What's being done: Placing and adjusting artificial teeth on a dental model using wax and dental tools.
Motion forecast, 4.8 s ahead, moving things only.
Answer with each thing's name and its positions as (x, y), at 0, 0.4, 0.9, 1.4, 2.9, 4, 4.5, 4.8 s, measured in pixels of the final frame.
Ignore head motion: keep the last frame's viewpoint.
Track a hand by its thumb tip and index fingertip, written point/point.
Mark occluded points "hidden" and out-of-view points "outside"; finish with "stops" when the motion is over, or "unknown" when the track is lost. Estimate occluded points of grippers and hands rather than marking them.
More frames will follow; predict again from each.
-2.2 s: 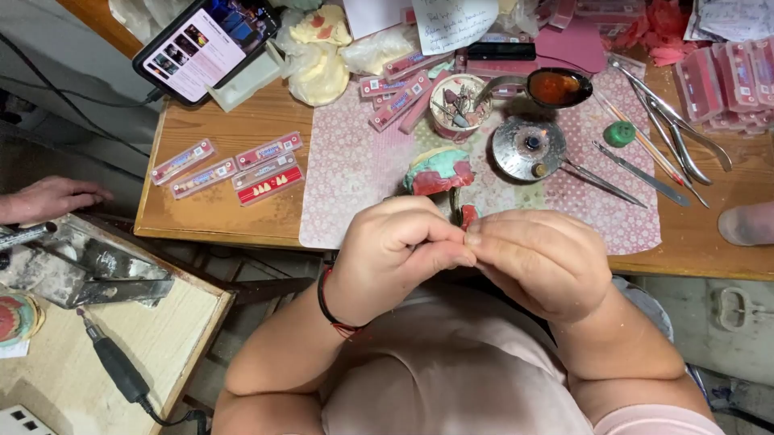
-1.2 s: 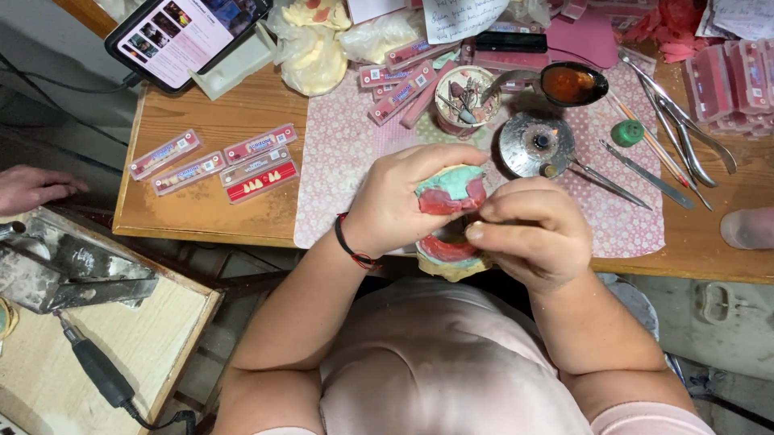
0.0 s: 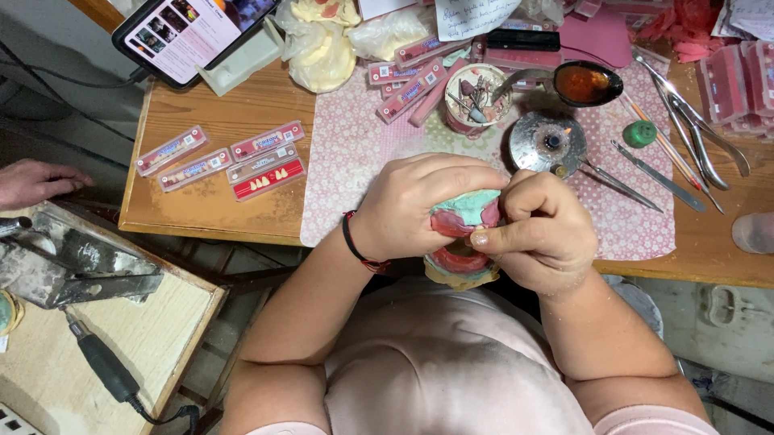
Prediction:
dental model on articulator with red wax rims: (463, 236) (464, 235) (463, 233) (463, 224) (465, 216) (461, 218) (462, 233) (462, 234)
left hand: (495, 217)/(509, 182) (494, 215)/(508, 182) (496, 219)/(507, 180) (485, 206)/(501, 165) (489, 202)/(494, 153) (476, 198)/(494, 153) (472, 210)/(500, 174) (475, 211)/(503, 176)
right hand: (476, 241)/(475, 239) (476, 240)/(477, 236) (473, 235)/(487, 232) (475, 219)/(491, 215) (494, 193)/(507, 184) (478, 210)/(489, 209) (472, 229)/(483, 235) (473, 224)/(480, 242)

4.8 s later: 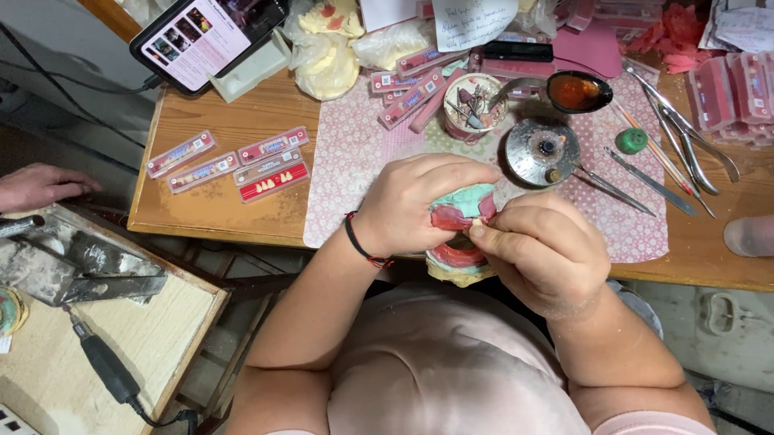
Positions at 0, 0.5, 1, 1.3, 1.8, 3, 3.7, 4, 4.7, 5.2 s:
left hand: (473, 210)/(499, 176) (472, 212)/(499, 178) (478, 215)/(495, 174) (482, 212)/(497, 174) (480, 213)/(502, 176) (476, 214)/(496, 175) (483, 217)/(500, 179) stops
right hand: (469, 220)/(476, 237) (476, 223)/(476, 233) (475, 234)/(481, 227) (474, 231)/(477, 227) (483, 215)/(481, 232) (477, 221)/(488, 219) (479, 224)/(477, 234) (485, 228)/(477, 238) (484, 222)/(476, 234) (475, 224)/(483, 228)

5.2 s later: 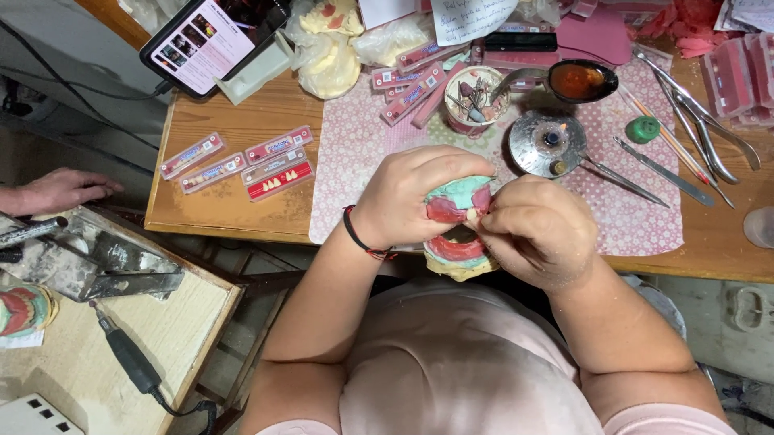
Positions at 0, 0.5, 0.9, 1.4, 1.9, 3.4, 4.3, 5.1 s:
dental model on articulator with red wax rims: (457, 226) (457, 224) (462, 214) stops
small artificial tooth: (472, 215) (471, 212) (467, 195) (468, 193) (476, 186) hidden hidden hidden
left hand: (484, 212)/(493, 170) (485, 210)/(494, 167) (477, 197)/(483, 159) (479, 195)/(484, 156) (482, 190)/(487, 147) (462, 185)/(488, 149) stops
right hand: (472, 218)/(480, 221) (485, 228)/(503, 236) (636, 73)/(650, 78) (623, 63)/(653, 66) (640, 79)/(645, 77) (488, 212)/(473, 189) (473, 194)/(479, 186) (483, 196)/(476, 188)

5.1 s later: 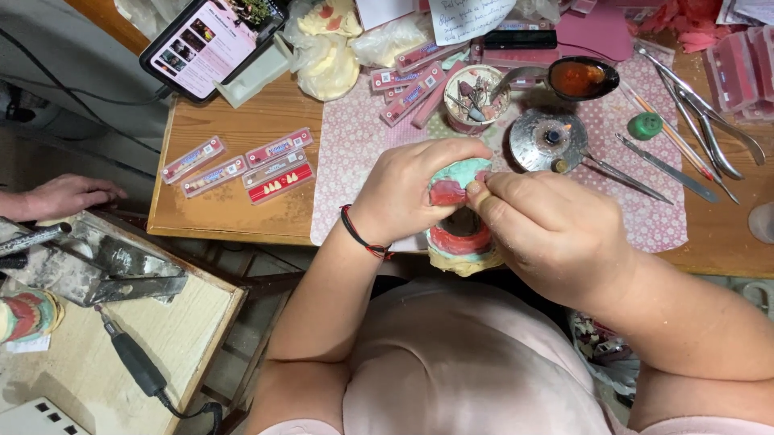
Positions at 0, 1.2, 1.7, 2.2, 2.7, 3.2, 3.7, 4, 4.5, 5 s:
left hand: (460, 189)/(485, 156) (464, 189)/(482, 149) (461, 187)/(482, 150) (475, 192)/(479, 149) (479, 221)/(463, 167) (472, 199)/(472, 190) (463, 198)/(470, 191) stops
right hand: (481, 202)/(474, 194) (476, 196)/(469, 193) (476, 195)/(469, 193) (474, 194)/(472, 174) (484, 194)/(490, 179) (477, 197)/(477, 185) stops

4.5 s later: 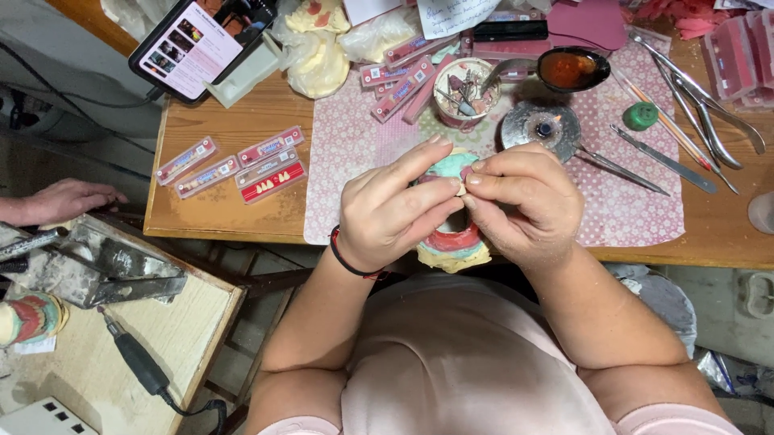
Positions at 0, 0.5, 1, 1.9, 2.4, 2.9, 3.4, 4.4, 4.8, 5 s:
small artificial tooth: (461, 190) (462, 189) (458, 181) (467, 217) (463, 223) (464, 223) (464, 226) (461, 219) (453, 203) (454, 195)
left hand: (458, 198)/(460, 186) (456, 194)/(462, 186) (438, 200)/(437, 138) (447, 223)/(462, 178) (440, 226)/(457, 185) (440, 227)/(457, 185) (440, 229)/(457, 186) (442, 226)/(456, 175) (437, 211)/(448, 158) (435, 204)/(446, 153)
right hand: (464, 189)/(466, 182) (463, 190)/(465, 184) (477, 258)/(484, 170) (443, 267)/(481, 188) (444, 272)/(482, 193) (439, 271)/(482, 193) (436, 272)/(479, 195) (445, 264)/(474, 232) (448, 264)/(471, 240) (450, 263)/(471, 242)

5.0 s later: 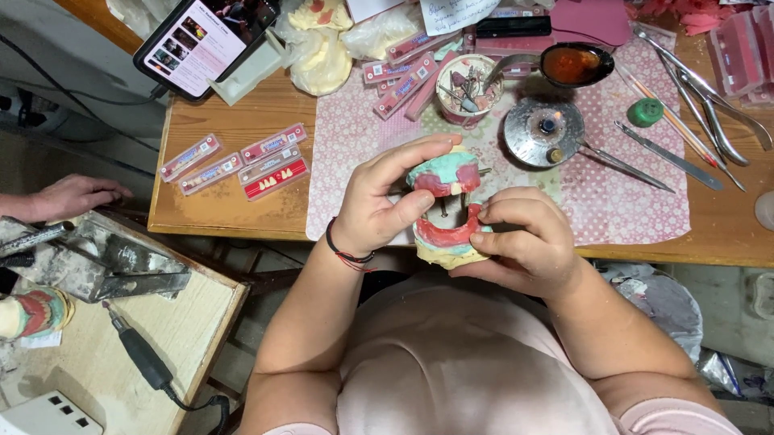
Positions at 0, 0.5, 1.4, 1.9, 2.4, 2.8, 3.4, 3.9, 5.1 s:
dental model on articulator with red wax rims: (447, 205) (454, 206) (464, 207) (457, 205) (474, 201) (470, 207) (410, 177) stops
small artificial tooth: (456, 188) (462, 187) (461, 187) (458, 184) (465, 164) (455, 177) (392, 150) (406, 153) (406, 153)
metal wax spatula: (628, 168) (628, 168) (677, 157) (645, 142) (644, 137) (652, 140) (663, 184) (636, 175) (599, 184)
flat metal scalpel: (670, 156) (670, 156) (670, 156) (670, 156) (670, 156) (670, 156) (670, 156) (670, 156) (678, 180)
left hand: (437, 198)/(448, 146) (437, 195)/(450, 143) (465, 212)/(459, 128) (473, 194)/(492, 140) (473, 181)/(488, 129) (468, 184)/(485, 137) (407, 158)/(419, 107) (426, 192)/(374, 104) (548, 214)/(577, 191)
right hand: (452, 258)/(474, 237) (494, 238)/(507, 233) (676, 166)/(669, 150) (635, 133)/(618, 127) (662, 132)/(632, 130) (668, 134)/(638, 133) (650, 191)/(636, 180) (594, 179)/(596, 169) (682, 196)/(683, 173)

